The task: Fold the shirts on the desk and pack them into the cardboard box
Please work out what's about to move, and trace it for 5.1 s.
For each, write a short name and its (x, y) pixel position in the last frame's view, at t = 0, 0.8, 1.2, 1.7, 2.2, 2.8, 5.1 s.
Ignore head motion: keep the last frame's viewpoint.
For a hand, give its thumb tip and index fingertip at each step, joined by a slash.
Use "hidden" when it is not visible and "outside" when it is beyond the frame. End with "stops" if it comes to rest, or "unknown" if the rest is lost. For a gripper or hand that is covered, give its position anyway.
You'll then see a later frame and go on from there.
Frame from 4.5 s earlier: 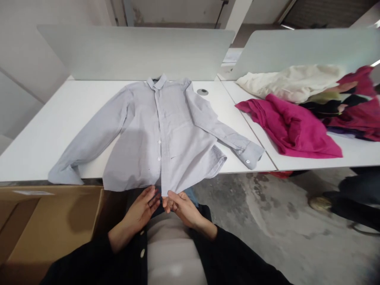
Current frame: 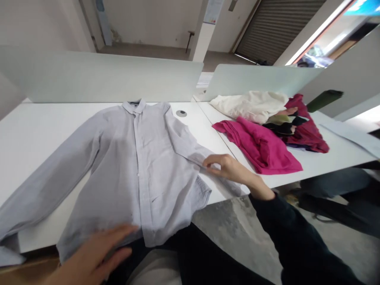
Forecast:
light grey button-up shirt: (138, 170) (138, 171) (140, 160) (146, 153) (145, 153) (145, 157) hidden
left hand: (120, 250)/(130, 229) (166, 142)/(166, 137) (166, 133)/(166, 130) (169, 117)/(166, 113) (170, 118)/(167, 114) (169, 119)/(166, 115) (167, 120)/(166, 115)
right hand: (205, 169)/(203, 169) (234, 113)/(232, 112) (216, 191)/(205, 179) (229, 192)/(220, 187) (226, 201)/(224, 192) (230, 138)/(229, 139) unknown

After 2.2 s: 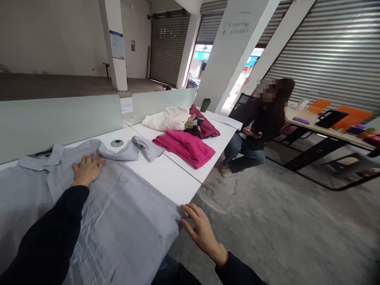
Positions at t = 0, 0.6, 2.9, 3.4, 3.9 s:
light grey button-up shirt: (83, 218) (85, 223) hidden (79, 227) (75, 228)
left hand: (104, 159)/(100, 155) (103, 160)/(99, 156) (102, 162)/(99, 156) (102, 162)/(100, 156) (59, 159)/(61, 156)
right hand: (185, 219)/(180, 210) (166, 156)/(166, 157) unknown

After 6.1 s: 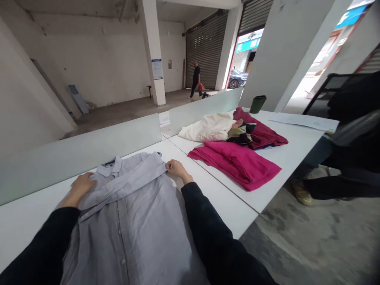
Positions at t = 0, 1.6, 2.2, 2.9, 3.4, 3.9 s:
light grey button-up shirt: (122, 222) (124, 228) (127, 223) (129, 222) (129, 224) (128, 228)
left hand: (103, 176)/(102, 172) (101, 178)/(101, 182) (96, 195)/(95, 195) (92, 185)/(88, 182) (93, 194)/(87, 181) (77, 201)/(75, 194)
right hand: (170, 171)/(168, 171) (165, 168)/(161, 169) (150, 158)/(146, 158) (156, 155)/(153, 153) (171, 170)/(169, 169) (151, 177)/(150, 177)

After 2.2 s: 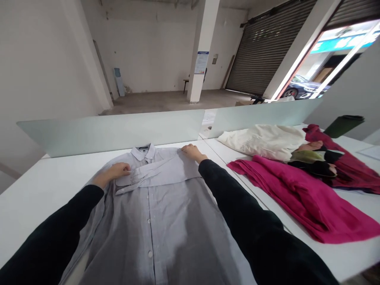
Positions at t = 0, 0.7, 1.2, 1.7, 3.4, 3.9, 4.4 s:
light grey button-up shirt: (150, 210) (150, 209) (151, 211) (151, 216) hidden (149, 237) (151, 221)
left hand: (128, 173)/(128, 173) (126, 162)/(122, 158) (125, 171)/(122, 157) (114, 174)/(113, 166) unknown
right hand: (184, 153)/(180, 152) (192, 151)/(189, 149) (208, 173)/(204, 171) (184, 174)/(182, 173) (173, 174)/(173, 177) (137, 163)/(136, 149) (142, 165)/(143, 167)

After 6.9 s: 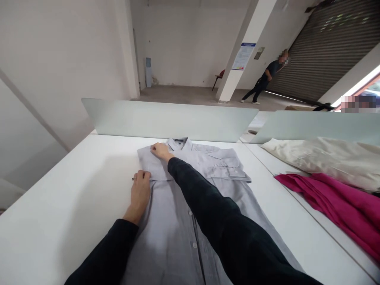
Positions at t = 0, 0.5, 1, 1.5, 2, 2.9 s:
left hand: (145, 180)/(150, 177) (144, 180)/(150, 175) (145, 179)/(149, 171) (144, 183)/(141, 172) (134, 203)/(134, 189) outside/(123, 271)
right hand: (152, 149)/(152, 151) (181, 151)/(178, 148) (230, 162)/(231, 159) (236, 172)/(231, 167) (280, 284)/(261, 262) outside/(199, 283)

